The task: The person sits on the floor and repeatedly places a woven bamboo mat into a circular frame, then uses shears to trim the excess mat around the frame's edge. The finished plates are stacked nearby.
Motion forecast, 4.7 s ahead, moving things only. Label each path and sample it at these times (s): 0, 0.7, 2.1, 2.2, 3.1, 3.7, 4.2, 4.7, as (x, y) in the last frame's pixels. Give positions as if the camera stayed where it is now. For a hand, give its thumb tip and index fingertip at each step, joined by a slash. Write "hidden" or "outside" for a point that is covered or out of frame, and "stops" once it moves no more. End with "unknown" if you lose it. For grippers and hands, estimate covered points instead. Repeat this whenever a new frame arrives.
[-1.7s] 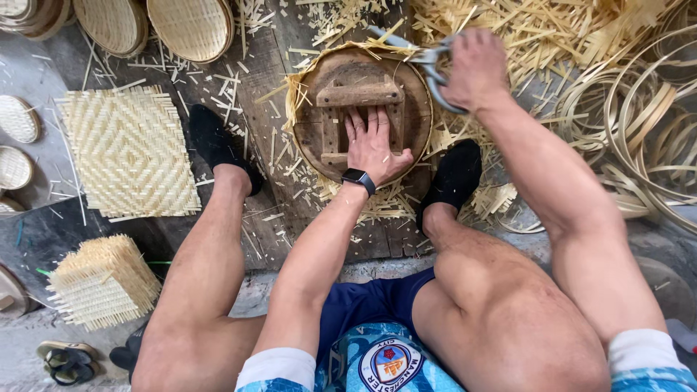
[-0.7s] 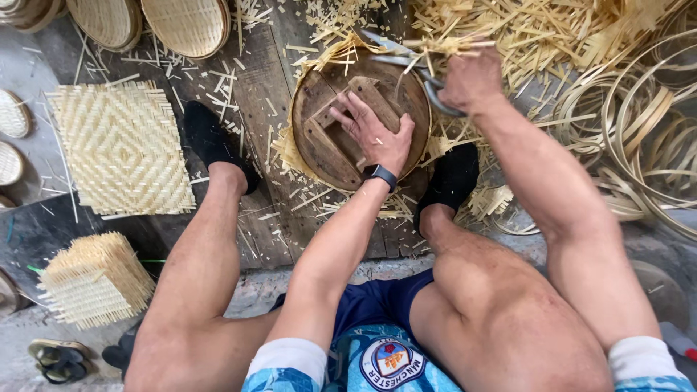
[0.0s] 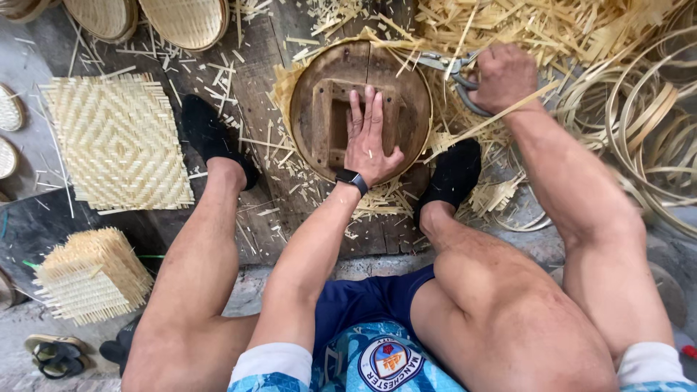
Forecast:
large metal shears: (457, 69) (429, 65) (428, 70) (442, 71) (424, 72) (547, 52) stops
round wooden mold: (360, 113) (361, 116) (362, 124) (360, 122) (358, 127) (364, 127) stops
left hand: (395, 148)/(375, 93) (374, 168)/(390, 111) (390, 174)/(381, 116) (376, 179)/(381, 122) (349, 179)/(384, 142) (406, 101)/(389, 44) (398, 1)/(391, 7) (394, 67)/(387, 58)
right hand: (466, 73)/(484, 65) (460, 87)/(481, 74) (451, 63)/(467, 64) (477, 72)/(488, 81) (455, 83)/(461, 73) (438, 178)/(459, 120) (585, 19)/(625, 10) (422, 132)/(428, 132)

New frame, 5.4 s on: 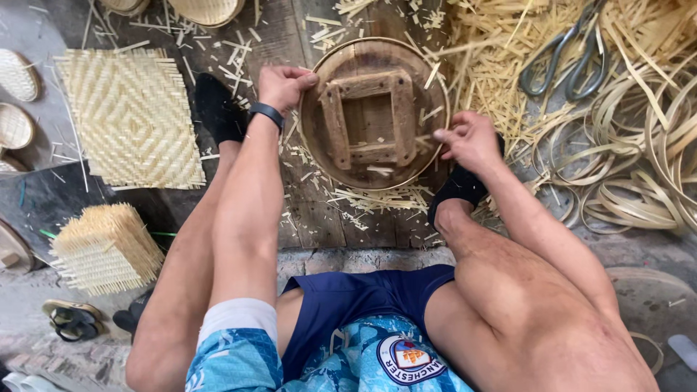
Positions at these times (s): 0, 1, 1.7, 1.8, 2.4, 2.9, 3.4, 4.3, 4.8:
round wooden mold: (372, 113) (373, 65) (469, 117) (471, 119) (431, 83) (402, 69) (372, 57) stops
round woven bamboo plate: (372, 113) (351, 75) outside hidden hidden hidden hidden hidden hidden
square woven bamboo mat: (130, 118) (130, 118) (130, 118) (130, 118) (124, 118) (142, 97) (86, 79) (392, 72) (389, 75)
left hand: (313, 75)/(309, 72) (341, 139)/(320, 124) outside unknown
right hand: (438, 130)/(443, 123) (421, 102)/(439, 66) (520, 119)/(491, 103) (523, 113)/(492, 97) (500, 107)/(470, 96) (439, 133)/(432, 149) (458, 113)/(450, 126) (467, 68)/(473, 60) (470, 70)/(477, 66)

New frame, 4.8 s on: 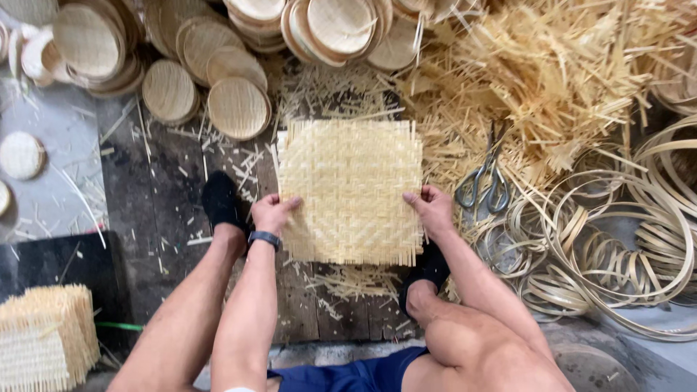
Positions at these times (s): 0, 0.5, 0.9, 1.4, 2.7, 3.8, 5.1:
square woven bamboo mat: (351, 193) (344, 172) (364, 169) (347, 179) (355, 173) stops
bamboo rim hoop: hidden hidden hidden hidden (593, 257) (424, 194) (381, 174)
left hand: (298, 198)/(290, 196) (295, 189)/(286, 189) (324, 213)/(323, 217) (298, 200)/(287, 204) (488, 240)/(495, 214) (270, 161)/(281, 200) (261, 163)/(280, 177)
right hand: (406, 194)/(410, 192) (361, 208)/(366, 176) (359, 221)/(354, 188) (362, 221)/(354, 188) (631, 300)/(629, 282) (604, 156)/(550, 153) (510, 145)/(479, 148)

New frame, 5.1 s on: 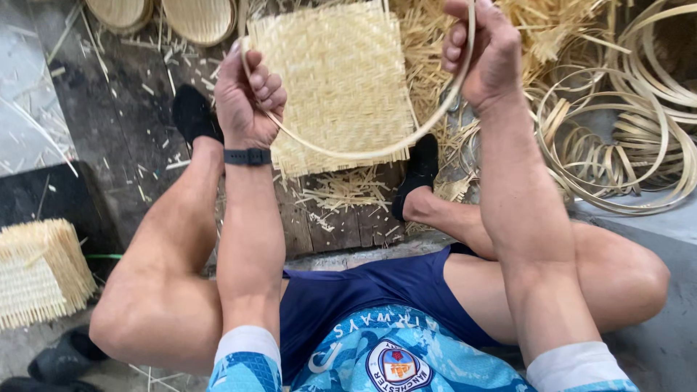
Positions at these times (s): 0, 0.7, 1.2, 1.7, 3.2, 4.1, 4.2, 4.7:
square woven bamboo mat: (332, 87) (332, 87) (332, 87) (332, 87) (337, 106) (344, 75) stops
bamboo rim hoop: (357, 49) (330, 70) (323, 92) (324, 92) (340, 111) (344, 94) stops
left hand: (233, 46)/(254, 60) (230, 76)/(244, 82) (259, 108)/(253, 97) (261, 110)/(252, 101) (280, 127)/(275, 124) (332, 33)/(324, 12) (331, 24)/(328, 15) (329, 25)/(328, 21)
right hand: outside/(451, 17) (416, 40)/(414, 41) (388, 75)/(387, 69) (391, 63)/(396, 67) (400, 92)/(404, 84) (333, 156)/(313, 122) (332, 147)/(314, 123) (317, 156)/(314, 129)

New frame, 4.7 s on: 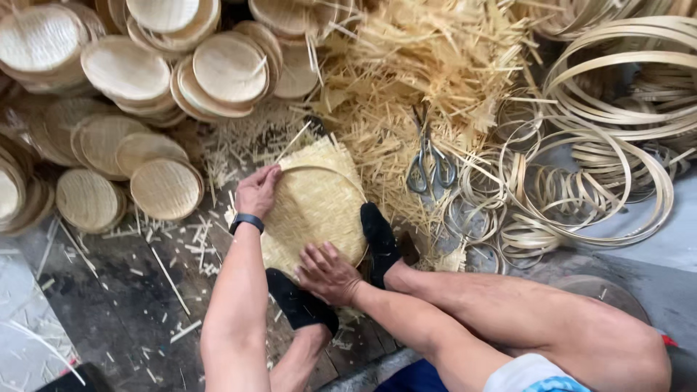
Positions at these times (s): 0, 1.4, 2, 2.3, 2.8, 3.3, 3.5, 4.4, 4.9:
square woven bamboo mat: (308, 216) (304, 219) (308, 225) (307, 230) (305, 217) (307, 218) (307, 218) (293, 213) (319, 240)
bamboo rim hoop: (314, 223) (304, 221) (309, 223) (308, 226) (308, 217) hidden hidden (295, 217) (318, 238)
left hand: (279, 170)/(277, 165) (272, 165)/(272, 166) (238, 214)/(252, 227) (241, 213)/(253, 228) (239, 204)/(254, 224) (253, 220)/(237, 229) (251, 244)/(235, 248) (211, 248)/(226, 232) (261, 249)/(251, 251)
right hand: (309, 289)/(297, 269) (319, 154)/(322, 161) (242, 202)/(275, 193) (242, 199)/(277, 194) (301, 290)/(279, 265) (311, 276)/(294, 255) (330, 238)/(322, 233) (367, 176)/(356, 176) (372, 200)/(368, 199)

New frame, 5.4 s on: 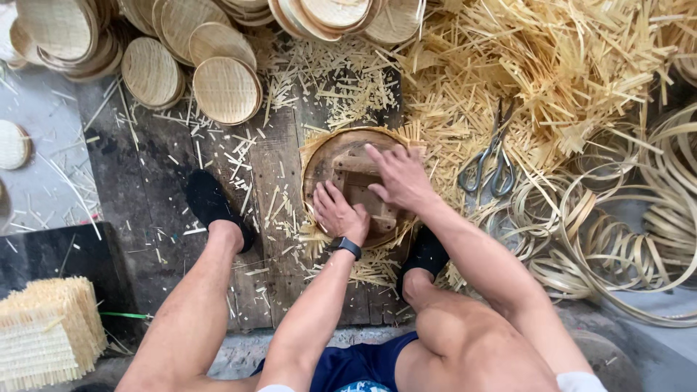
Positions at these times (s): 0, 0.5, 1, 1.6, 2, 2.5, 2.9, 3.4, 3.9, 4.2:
large metal shears: (491, 160) (491, 160) (491, 160) (500, 172) (471, 211) (447, 187) (447, 176) (430, 160) (433, 156) (444, 160)
round wooden mold: (359, 187) (369, 200) (371, 200) (366, 188) (364, 184) (363, 185) (364, 187) (367, 184) (369, 187) (364, 181)
square woven bamboo mat: (359, 191) (370, 202) (372, 202) (367, 189) (365, 185) (364, 186) (365, 189) (368, 185) (368, 188) (364, 182)
bamboo rim hoop: (359, 187) (369, 200) (371, 200) (366, 188) (364, 184) (363, 185) (364, 187) (367, 184) (369, 187) (364, 181)
left hand: (354, 205)/(326, 179) (348, 209)/(346, 175) (398, 175)/(347, 164) (397, 197)/(371, 159) (394, 202)/(381, 161) (392, 205)/(381, 161) (391, 210)/(388, 165) (386, 220)/(394, 176) (375, 226)/(396, 186) (402, 195)/(362, 170)
right hand: (375, 187)/(372, 147) (382, 202)/(375, 168) (467, 194)/(493, 184) (469, 203)/(487, 185) (446, 223)/(462, 211) (438, 198)/(451, 191) (442, 188)/(457, 175) (437, 177)/(454, 167) (443, 167)/(455, 164) (440, 178)/(461, 160)

